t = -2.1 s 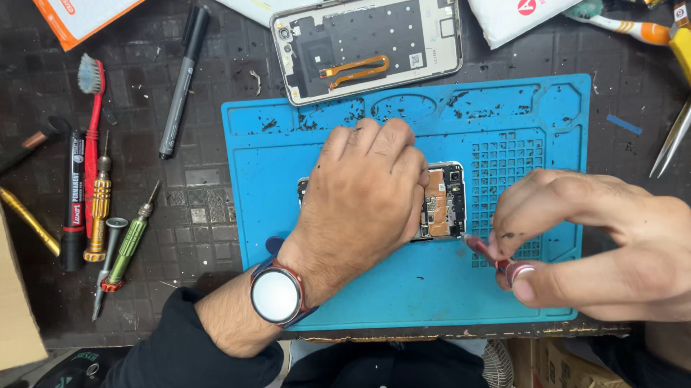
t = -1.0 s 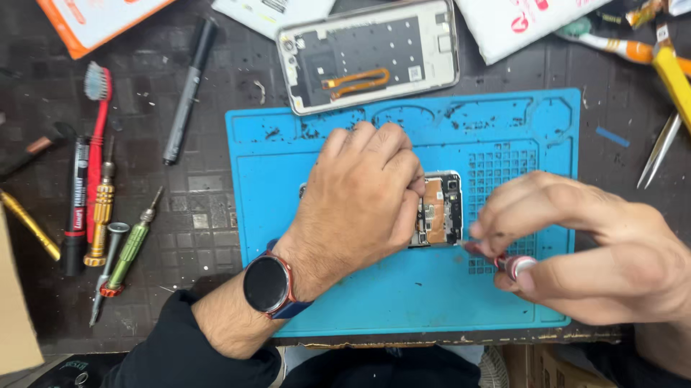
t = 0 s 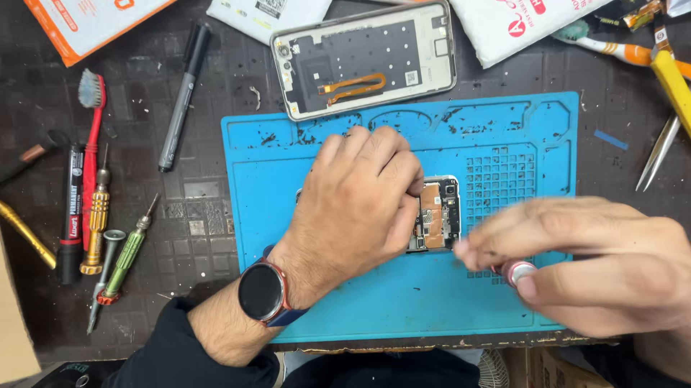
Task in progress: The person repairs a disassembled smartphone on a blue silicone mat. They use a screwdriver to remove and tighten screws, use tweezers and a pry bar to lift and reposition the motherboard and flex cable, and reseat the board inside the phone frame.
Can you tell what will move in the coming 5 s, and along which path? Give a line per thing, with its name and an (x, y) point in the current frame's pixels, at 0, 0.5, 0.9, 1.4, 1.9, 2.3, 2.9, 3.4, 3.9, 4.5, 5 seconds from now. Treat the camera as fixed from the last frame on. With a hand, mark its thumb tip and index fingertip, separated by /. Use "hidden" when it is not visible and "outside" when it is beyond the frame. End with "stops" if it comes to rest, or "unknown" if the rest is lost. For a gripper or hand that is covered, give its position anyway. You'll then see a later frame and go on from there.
red precision screwdriver: (505, 268) (499, 266) (493, 266) (492, 255) (488, 250) (525, 245) (577, 211) (485, 204) (489, 186) hidden hidden
left hand: (406, 199)/(403, 188) (433, 249)/(443, 172) (436, 261)/(443, 173) (440, 256)/(441, 170) (439, 257)/(441, 171) (441, 258)/(446, 180) (413, 169)/(408, 161) (394, 153)/(393, 131) (433, 262)/(424, 170) (431, 262)/(407, 160) (433, 258)/(413, 148)
right hand: (496, 277)/(521, 277) (496, 278)/(526, 282) (499, 287)/(511, 281) (496, 263)/(500, 264) (495, 262)/(494, 253) (516, 250)/(531, 224) (543, 219)/(577, 176) (463, 236)/(451, 183) (475, 191)/(468, 171) (448, 207)/(452, 190) (428, 205)/(438, 184)

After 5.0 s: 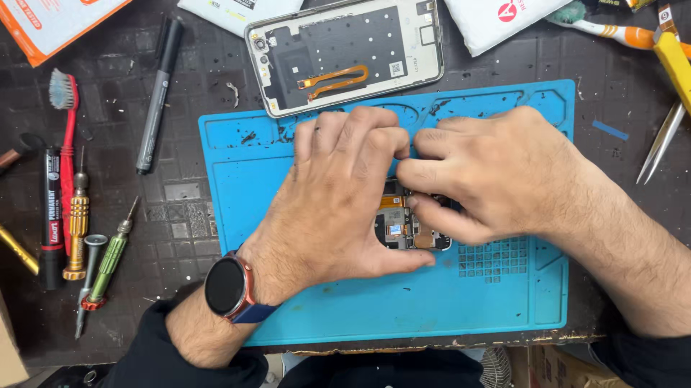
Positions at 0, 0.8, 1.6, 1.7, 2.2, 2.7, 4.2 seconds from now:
red precision screwdriver: hidden (452, 167) (540, 186) (531, 222) hidden hidden (572, 286)
black plastic motherboard cover strip: (443, 212) (443, 212) (443, 212) (443, 212) (507, 288) (509, 284) (594, 300)
left hand: (427, 255)/(402, 143) (425, 260)/(406, 134) (396, 160)/(386, 147) (400, 159)/(390, 146) (396, 148)/(380, 145) (393, 136)/(383, 125) (400, 153)/(391, 129)
right hand: (422, 200)/(432, 179) (424, 181)/(448, 170) (505, 231)/(517, 206) (517, 262)/(511, 236) (516, 306)/(516, 260) (515, 302)/(507, 252) (568, 309)/(566, 283)

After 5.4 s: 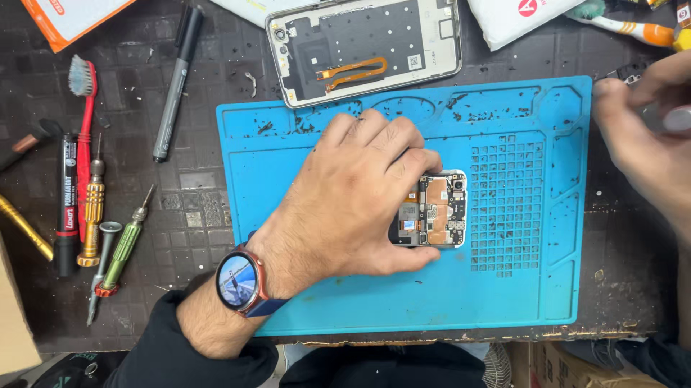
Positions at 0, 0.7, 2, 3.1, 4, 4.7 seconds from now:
opened smartphone frame: (393, 210) (418, 207) (414, 202) (426, 217) (439, 202) (440, 202)
red precision screwdriver: (672, 119) (686, 135) (498, 178) (486, 191) (506, 183) (513, 170)
phone motherboard with copper foil: (439, 209) (443, 199) (408, 146) (419, 158) (442, 140) (450, 144)
left hand: (430, 249)/(427, 168) (463, 282)/(397, 105) (406, 164)/(415, 143) (429, 179)/(425, 165) (423, 175)/(418, 165) (418, 180)/(416, 162)
right hand: (615, 105)/(636, 111) (610, 131)/(641, 132) (449, 164)/(445, 154) (451, 185)/(449, 162) (459, 169)/(454, 153) (466, 181)/(459, 166)

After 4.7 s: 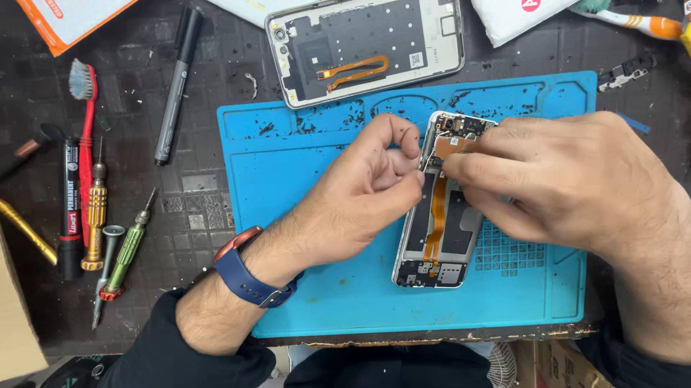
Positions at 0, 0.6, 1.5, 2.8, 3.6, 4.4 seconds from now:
opened smartphone frame: (444, 202) (445, 204) (442, 203) (412, 202) (418, 211) (408, 210)
red precision screwdriver: (517, 167) (523, 155) (505, 173) (583, 135) (577, 140) (561, 148)
phone motherboard with copper foil: (453, 142) (458, 148) (447, 147) (411, 146) (420, 157) (407, 154)
left hand: (421, 179)/(419, 161) (425, 180)/(423, 138) (426, 183)/(431, 126) (381, 170)/(410, 95) (405, 184)/(426, 127) (396, 182)/(416, 117)
right hand: (470, 179)/(462, 164) (484, 136)/(486, 122) (467, 142)/(480, 132) (535, 97)/(550, 77) (527, 103)/(541, 84) (511, 111)/(526, 95)

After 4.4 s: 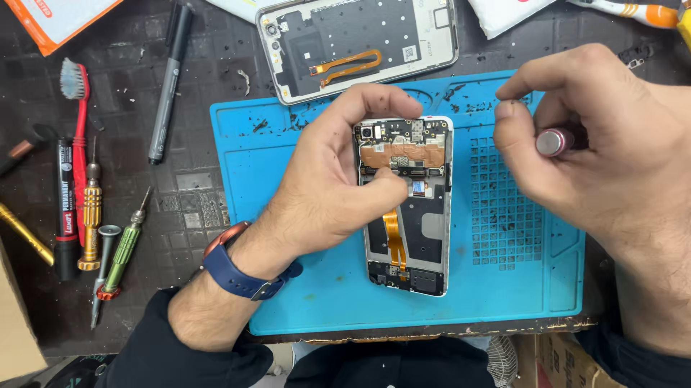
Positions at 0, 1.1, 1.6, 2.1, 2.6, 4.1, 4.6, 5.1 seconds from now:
opened smartphone frame: (405, 206) (400, 204) (417, 202) (426, 210) (425, 191) (402, 200) stops
red precision screwdriver: (557, 140) (553, 137) (621, 48) (621, 18) hidden hidden hidden (664, 6)
metal tweezers: outside outside outside outside outside outside (586, 84) (568, 144)
phone motherboard with copper foil: (403, 149) (398, 146) (424, 152) (440, 160) (436, 136) (406, 150) stops
left hand: (393, 178)/(412, 112) (377, 168)/(400, 119) (380, 170)/(409, 112) (403, 168)/(437, 125) (401, 147)/(423, 115) (371, 160)/(404, 147) (373, 148)/(404, 130) (366, 112)/(417, 128)
right hand: (507, 103)/(521, 87) (502, 102)/(515, 89) (599, 73)/(588, 49) (618, 46)/(628, 31) (667, 36)/(677, 28) (679, 28)/outside (564, 104)/(575, 71) (494, 161)/(517, 144)

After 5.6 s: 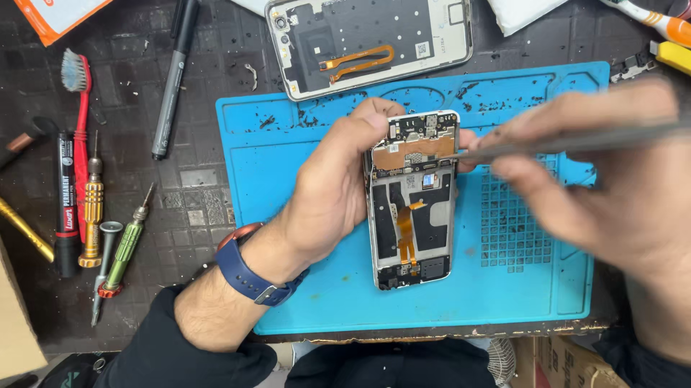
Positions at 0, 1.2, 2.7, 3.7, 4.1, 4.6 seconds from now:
opened smartphone frame: (412, 199) (415, 202) (420, 211) (414, 213) (420, 216) (420, 219)
metal tweezers: (572, 142) (588, 83) (581, 77) (618, 67) (484, 100) (470, 137)
phone motherboard with copper foil: (413, 144) (417, 149) (422, 156) (416, 161) (424, 165) (426, 166)
left hand: (375, 108)/(421, 122) (387, 124)/(429, 121) (392, 199)/(428, 119) (402, 197)/(394, 132) (409, 204)/(405, 134) (414, 206)/(408, 139)
right hand: (502, 158)/(531, 116) (546, 101)/(583, 69) (522, 97)/(562, 58) (563, 99)/(565, 75) (468, 191)/(481, 119) (461, 204)/(468, 123)

